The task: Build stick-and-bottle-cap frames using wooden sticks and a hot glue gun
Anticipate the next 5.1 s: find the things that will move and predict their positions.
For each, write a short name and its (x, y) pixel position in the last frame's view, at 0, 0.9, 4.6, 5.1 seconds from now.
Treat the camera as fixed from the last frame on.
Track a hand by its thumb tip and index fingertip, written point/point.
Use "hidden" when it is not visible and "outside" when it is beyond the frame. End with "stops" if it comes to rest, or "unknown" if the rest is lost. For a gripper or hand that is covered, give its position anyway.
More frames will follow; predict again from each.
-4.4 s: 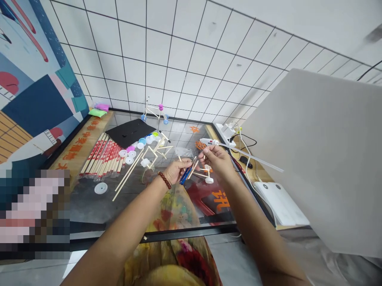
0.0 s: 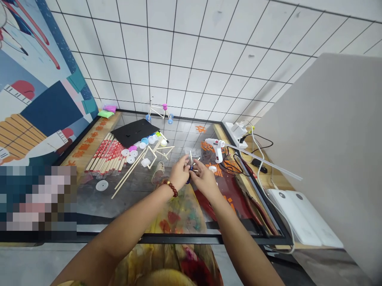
long wooden stick: (128, 174) (128, 174) hidden (183, 179)
left hand: (187, 167)/(190, 155) (186, 172)/(191, 166) unknown

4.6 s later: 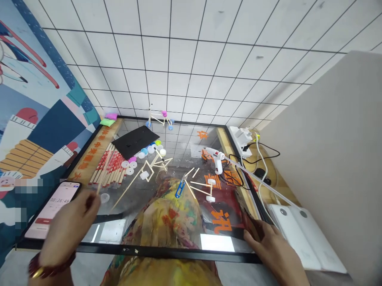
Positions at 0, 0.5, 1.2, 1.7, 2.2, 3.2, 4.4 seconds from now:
red-handled pliers: (253, 226) (253, 226) (232, 227) (208, 228) (209, 228) (212, 234) (210, 211)
long wooden stick: hidden (173, 204) (184, 193) (192, 197) (180, 201) (180, 194) (193, 183)
right hand: (247, 227)/(254, 221) (244, 227)/(255, 215) (243, 264)/(223, 229) (212, 271)/(199, 224) (219, 269)/(203, 225) (213, 269)/(199, 233) (219, 236)/(201, 216)

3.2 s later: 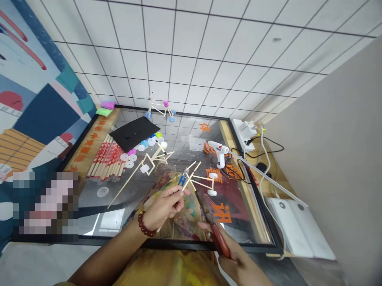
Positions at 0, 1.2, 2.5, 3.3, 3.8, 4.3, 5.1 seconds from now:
red-handled pliers: (214, 228) (213, 206) (209, 175) (210, 177) (213, 179) (211, 182) (210, 177)
long wooden stick: (183, 189) (196, 178) (190, 156) (192, 159) stops
left hand: (187, 192)/(188, 197) (195, 180)/(196, 189) (192, 158)/(192, 165) (191, 160)/(193, 168) (196, 163)/(195, 169) (193, 165)/(194, 171) (193, 163)/(191, 170)
right hand: (215, 261)/(201, 227) (222, 230)/(203, 211) (220, 193)/(208, 188) (220, 194)/(213, 191) (216, 190)/(214, 191) (217, 193)/(208, 190) (217, 187)/(209, 182)

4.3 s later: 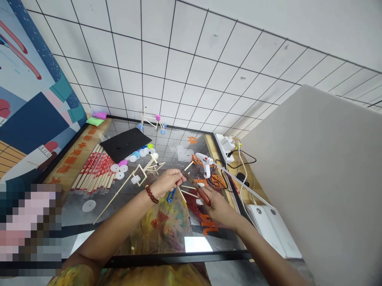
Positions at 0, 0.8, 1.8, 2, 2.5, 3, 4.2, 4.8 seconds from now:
red-handled pliers: (199, 191) (198, 187) (213, 213) (213, 216) (223, 221) (219, 185) (214, 183) (227, 177)
long wooden stick: (182, 172) (181, 171) (188, 177) (187, 177) (175, 188) (181, 207) (184, 211) (198, 193)
short wooden stick piece: hidden hidden (192, 179) (184, 175) (186, 174) (199, 190) (199, 193) (202, 190)
left hand: (183, 175)/(184, 181) (183, 173)/(181, 180) (196, 181)/(194, 187) (193, 185)/(192, 192) (191, 176)/(190, 180) (209, 204)/(202, 206) (206, 197)/(200, 204) (203, 194)/(200, 194)
right hand: (204, 201)/(197, 199) (205, 196)/(197, 191) (232, 235)/(221, 228) (228, 232)/(218, 226) (236, 264)/(229, 252) (208, 195)/(204, 193) (199, 192)/(198, 193) (210, 183)/(209, 185)

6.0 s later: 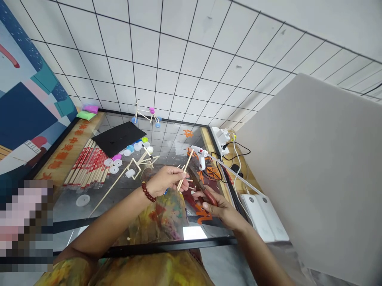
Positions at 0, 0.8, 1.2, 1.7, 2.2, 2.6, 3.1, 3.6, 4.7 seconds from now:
red-handled pliers: (205, 191) (203, 191) (203, 191) (203, 192) (204, 194) (202, 192) (200, 191) (198, 179) (203, 177)
long wooden stick: (186, 168) (187, 173) (185, 173) (186, 174) (187, 175) (188, 172) (186, 170) (181, 165) (185, 178)
left hand: (191, 174)/(189, 178) (192, 180)/(186, 186) (191, 176)/(186, 183) (191, 177)/(186, 184) (190, 177)/(187, 184) (187, 175)/(185, 183) (186, 174)/(185, 182) (181, 168)/(180, 176) (190, 168)/(188, 176)
right hand: (202, 204)/(194, 197) (201, 201)/(201, 203) (202, 198)/(200, 199) (201, 200)/(205, 205) (201, 203)/(205, 207) (199, 201)/(202, 206) (201, 196)/(199, 200) (202, 184)/(198, 186) (208, 184)/(205, 184)

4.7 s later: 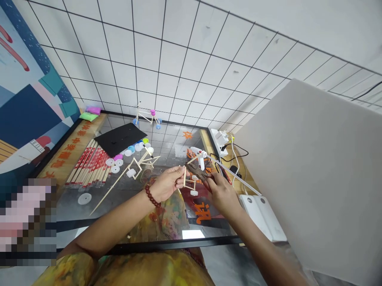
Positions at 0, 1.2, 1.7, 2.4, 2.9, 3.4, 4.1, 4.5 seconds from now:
red-handled pliers: (202, 176) (203, 200) (195, 205) (192, 207) stops
long wooden stick: (184, 177) (187, 172) (176, 165) (178, 168) (179, 169) (186, 176) (184, 185) (188, 178)
short wooden stick piece: hidden (183, 167) (174, 166) (176, 168) (177, 169) (183, 176) (182, 185) hidden
left hand: (189, 167)/(187, 175) (189, 168)/(191, 173) (178, 163)/(181, 162) (182, 165)/(184, 166) (184, 167)/(184, 168) (193, 175)/(192, 178) (196, 183)/(195, 175) (192, 180)/(184, 159)
right hand: (207, 183)/(204, 184) (200, 209)/(203, 215) (199, 216)/(197, 215) (189, 218)/(191, 207) (191, 223)/(190, 202) (199, 191)/(196, 174) (192, 183)/(185, 169) (195, 176)/(192, 178)

